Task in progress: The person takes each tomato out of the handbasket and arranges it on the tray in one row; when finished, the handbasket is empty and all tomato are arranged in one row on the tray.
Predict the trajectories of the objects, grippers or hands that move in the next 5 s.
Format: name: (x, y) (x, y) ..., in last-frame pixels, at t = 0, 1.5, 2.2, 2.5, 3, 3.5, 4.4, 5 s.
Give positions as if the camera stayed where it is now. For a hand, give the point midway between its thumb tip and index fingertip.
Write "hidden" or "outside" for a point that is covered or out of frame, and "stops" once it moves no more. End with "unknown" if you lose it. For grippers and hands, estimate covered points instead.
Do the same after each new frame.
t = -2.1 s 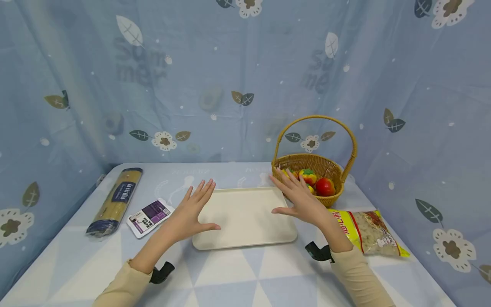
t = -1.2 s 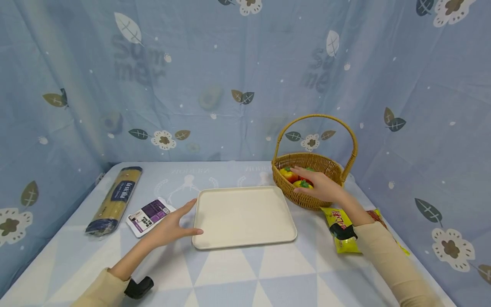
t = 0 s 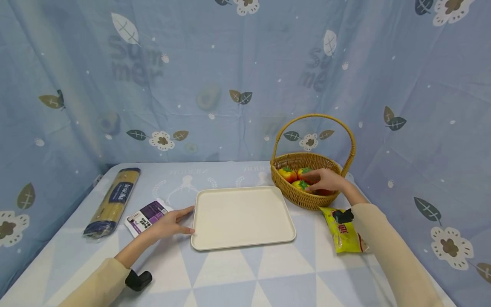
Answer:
yellow-red tomato with green stem: (302, 187) (305, 180) (303, 180) (288, 182) (266, 184) (247, 188) (219, 202) (210, 209)
right hand: (301, 183) (305, 180) (304, 178) (289, 181) (267, 183) (246, 188) (217, 200) (208, 206)

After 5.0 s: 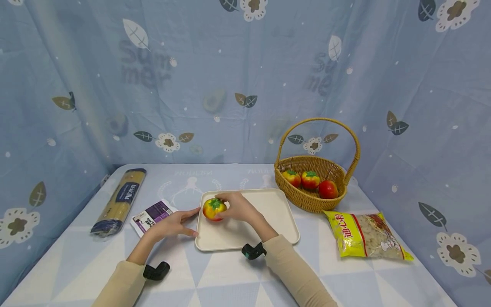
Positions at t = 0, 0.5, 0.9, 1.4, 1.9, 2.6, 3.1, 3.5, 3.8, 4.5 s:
right hand: (213, 207) (211, 208) (210, 209) (211, 209) (213, 207) (220, 200) (230, 197) (241, 189) (252, 182) (276, 170)

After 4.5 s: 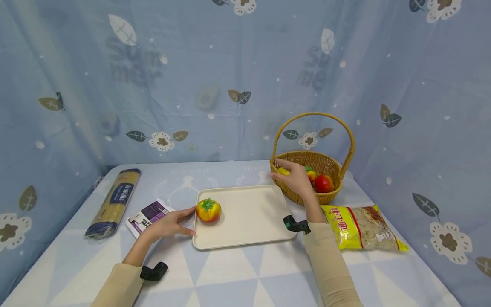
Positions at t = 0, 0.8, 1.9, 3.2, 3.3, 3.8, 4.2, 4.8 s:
yellow-red tomato with green stem: (286, 173) (286, 173) (287, 174) (287, 173) (287, 172) (293, 169) (295, 167) (285, 168)
right hand: (271, 167) (284, 163) (285, 167) (283, 170) (284, 169) (290, 165) (290, 163) (282, 164)

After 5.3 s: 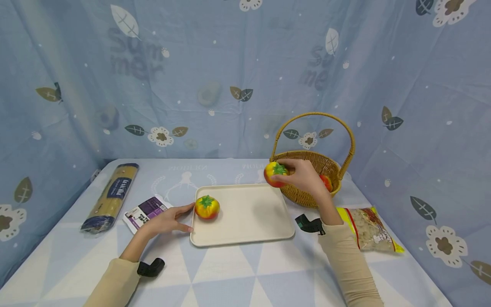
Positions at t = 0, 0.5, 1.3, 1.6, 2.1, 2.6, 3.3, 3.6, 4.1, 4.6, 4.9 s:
yellow-red tomato with green stem: (276, 174) (259, 181) (240, 188) (237, 195) (234, 202) stops
right hand: (272, 171) (255, 177) (235, 185) (231, 190) (229, 198) (226, 200) (226, 198) (227, 197) (228, 196) (232, 193) (235, 189)

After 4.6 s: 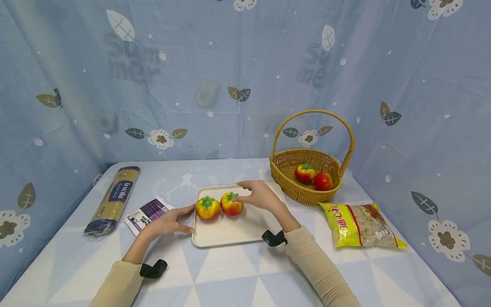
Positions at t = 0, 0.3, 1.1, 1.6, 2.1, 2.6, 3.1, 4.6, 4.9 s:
right hand: (232, 193) (235, 189) (249, 182) (262, 173) (278, 163) (289, 159) (295, 155) (301, 167) (302, 169)

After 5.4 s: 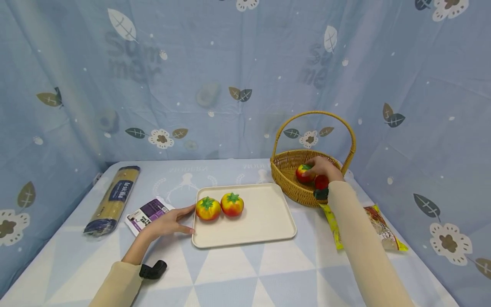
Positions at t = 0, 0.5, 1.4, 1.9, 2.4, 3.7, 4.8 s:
yellow-red tomato with green stem: (305, 174) (305, 170) (301, 168) (298, 171) (291, 175) (270, 187) (256, 200)
right hand: (302, 169) (301, 167) (298, 165) (293, 169) (286, 173) (266, 185) (252, 197)

